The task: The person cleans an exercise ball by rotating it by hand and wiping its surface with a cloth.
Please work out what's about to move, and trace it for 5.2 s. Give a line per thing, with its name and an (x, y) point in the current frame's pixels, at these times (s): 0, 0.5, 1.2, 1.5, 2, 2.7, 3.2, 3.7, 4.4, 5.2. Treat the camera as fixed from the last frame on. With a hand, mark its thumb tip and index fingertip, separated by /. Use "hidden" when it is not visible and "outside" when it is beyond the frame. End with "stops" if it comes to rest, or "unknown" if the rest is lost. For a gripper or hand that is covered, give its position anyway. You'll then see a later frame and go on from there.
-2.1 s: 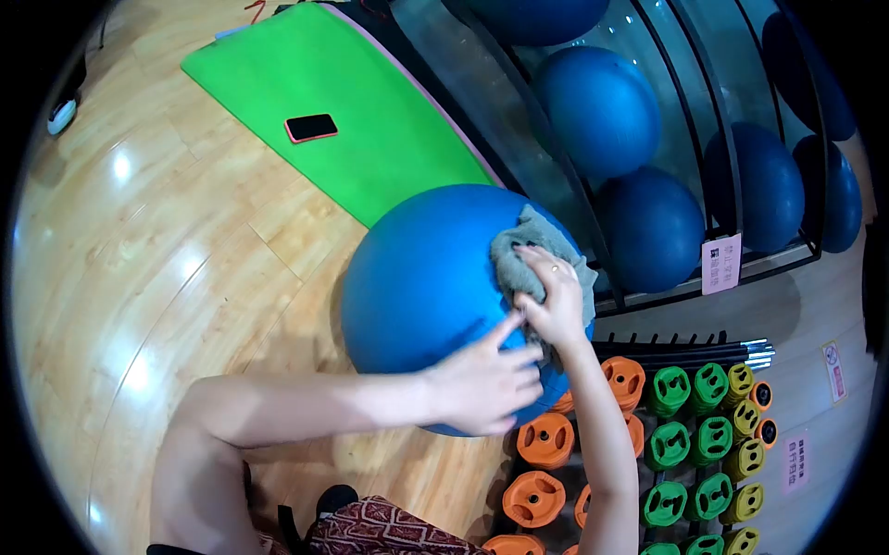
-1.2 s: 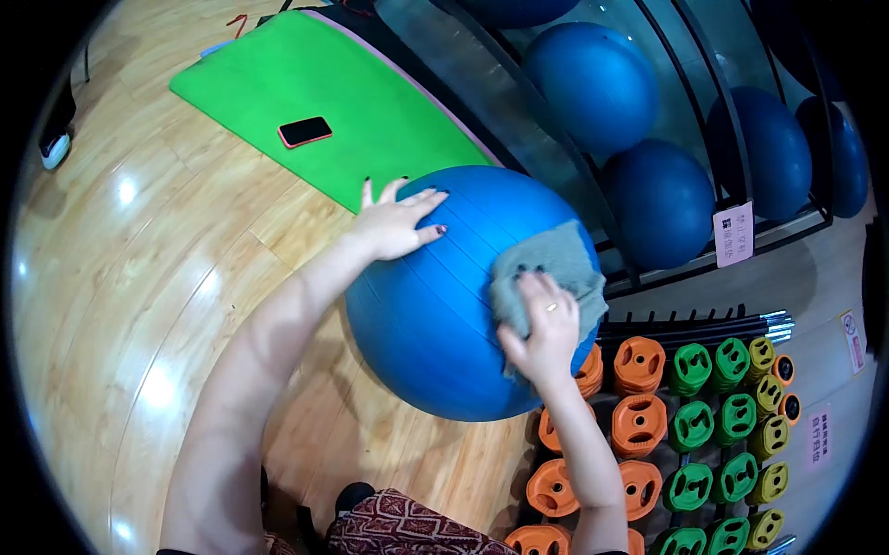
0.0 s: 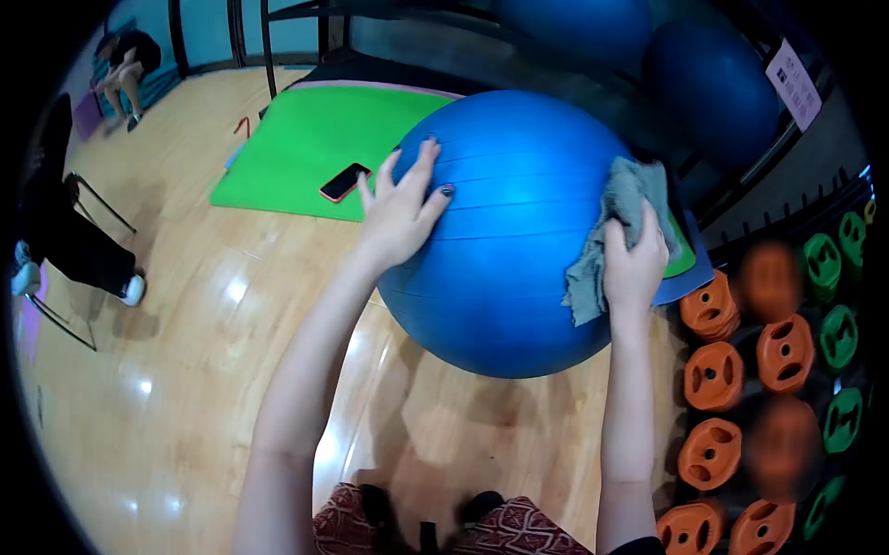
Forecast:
blue exercise ball: (508, 233) (521, 236) (487, 229) (486, 229) (479, 221) (449, 211) (457, 217) (458, 220) (463, 223) (451, 223)
grey-green cloth: (620, 236) (610, 254) (583, 293) (582, 293) (566, 253) (507, 290) (570, 277) (538, 283) (540, 292) (518, 293)
left hand: (446, 194)/(428, 139) (450, 245)/(446, 175) (367, 236)/(344, 178) (369, 237)/(354, 182) (503, 334)/(513, 281) (458, 303)/(457, 240) (474, 375)/(482, 322) (396, 285)/(343, 180) (379, 319)/(327, 214) (372, 313)/(308, 201)
right hand: (614, 221)/(639, 197) (601, 258)/(626, 221) (582, 288)/(605, 269) (581, 288)/(605, 271) (530, 259)/(564, 229) (466, 328)/(491, 284) (591, 262)/(590, 230) (515, 307)/(537, 256) (523, 312)/(542, 259) (479, 326)/(500, 282)

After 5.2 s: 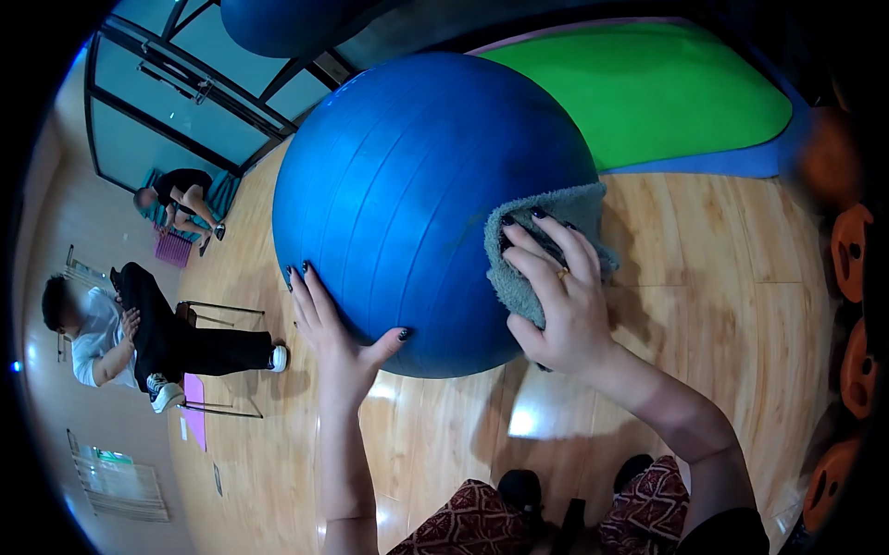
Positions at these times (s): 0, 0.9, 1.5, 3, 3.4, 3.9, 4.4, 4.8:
blue exercise ball: (435, 214) (443, 215) (440, 219) (394, 215) (381, 233) (395, 219) (408, 217) (405, 219)
grey-green cloth: (546, 253) (548, 263) (527, 256) (533, 278) (472, 184) (431, 244) (487, 243) (512, 248)
right hand: (517, 306)/(509, 253) (515, 308)/(492, 249) (476, 293)/(452, 246) (544, 252)/(550, 217) (446, 223)/(433, 155) (372, 282)/(364, 216) (452, 309)/(440, 252) (486, 271)/(491, 221)

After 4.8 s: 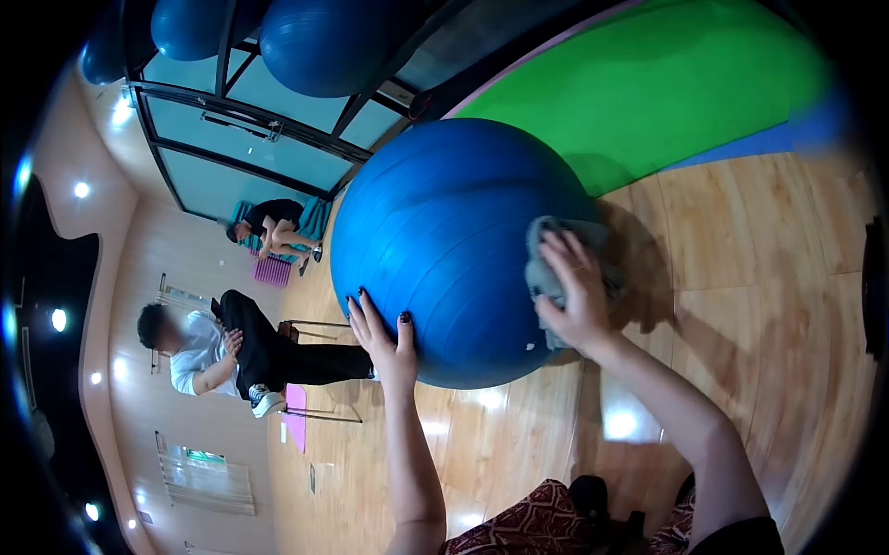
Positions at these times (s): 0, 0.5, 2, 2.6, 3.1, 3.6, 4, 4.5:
blue exercise ball: (465, 253) (474, 250) (490, 232) (528, 209) (488, 237) (457, 276) (456, 275) (430, 324)
grey-green cloth: (563, 271) (519, 264) (596, 180) hidden hidden hidden hidden (432, 311)
left hand: (403, 316)/(360, 292) (397, 322)/(357, 304) (562, 305)/(525, 249) (481, 326)/(435, 298) (568, 341)/(524, 287) (521, 313)/(471, 264) (527, 323)/(477, 278) (515, 384)/(480, 358)
right hand: (540, 293)/(541, 247) (463, 299)/(457, 248) (549, 163)/(547, 119) unknown

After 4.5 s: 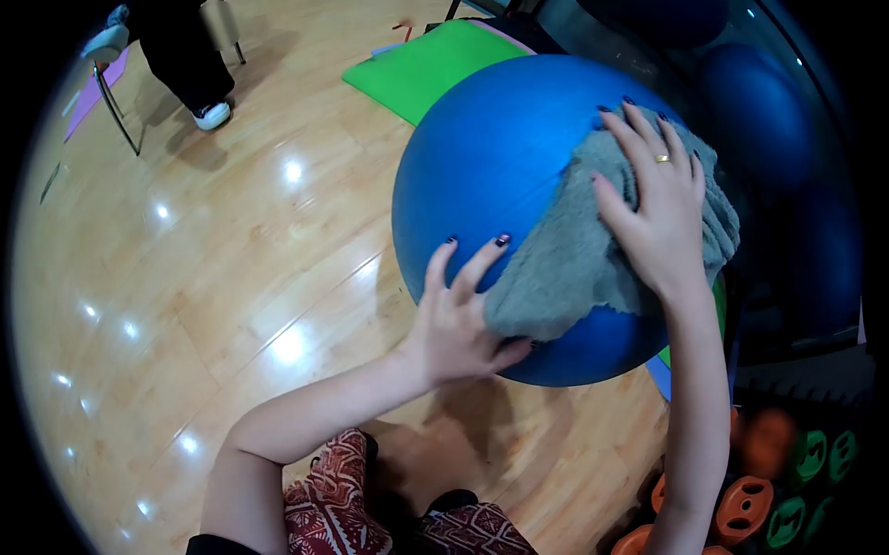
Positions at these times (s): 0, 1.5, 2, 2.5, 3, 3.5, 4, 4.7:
blue exercise ball: (553, 221) (598, 225) (620, 244) (615, 238) (645, 264) (652, 266) (661, 282) (674, 300)
grey-green cloth: (604, 236) (657, 283) (702, 254) (691, 264) (716, 333) (730, 323) (666, 247) (695, 283)
left hand: (521, 345)/(539, 299) (527, 220)/(534, 171) (633, 367)/(648, 318) (557, 263)/(577, 215) (626, 293)/(614, 231) (641, 313)/(641, 250) (592, 364)/(615, 316) (482, 322)/(497, 308)
right hand: (593, 184)/(612, 121) (667, 254)/(677, 198) (677, 229)/(688, 175) (675, 261)/(681, 211) (736, 261)/(756, 247) (749, 276)/(758, 247) (623, 244)/(610, 218) (682, 262)/(679, 237)

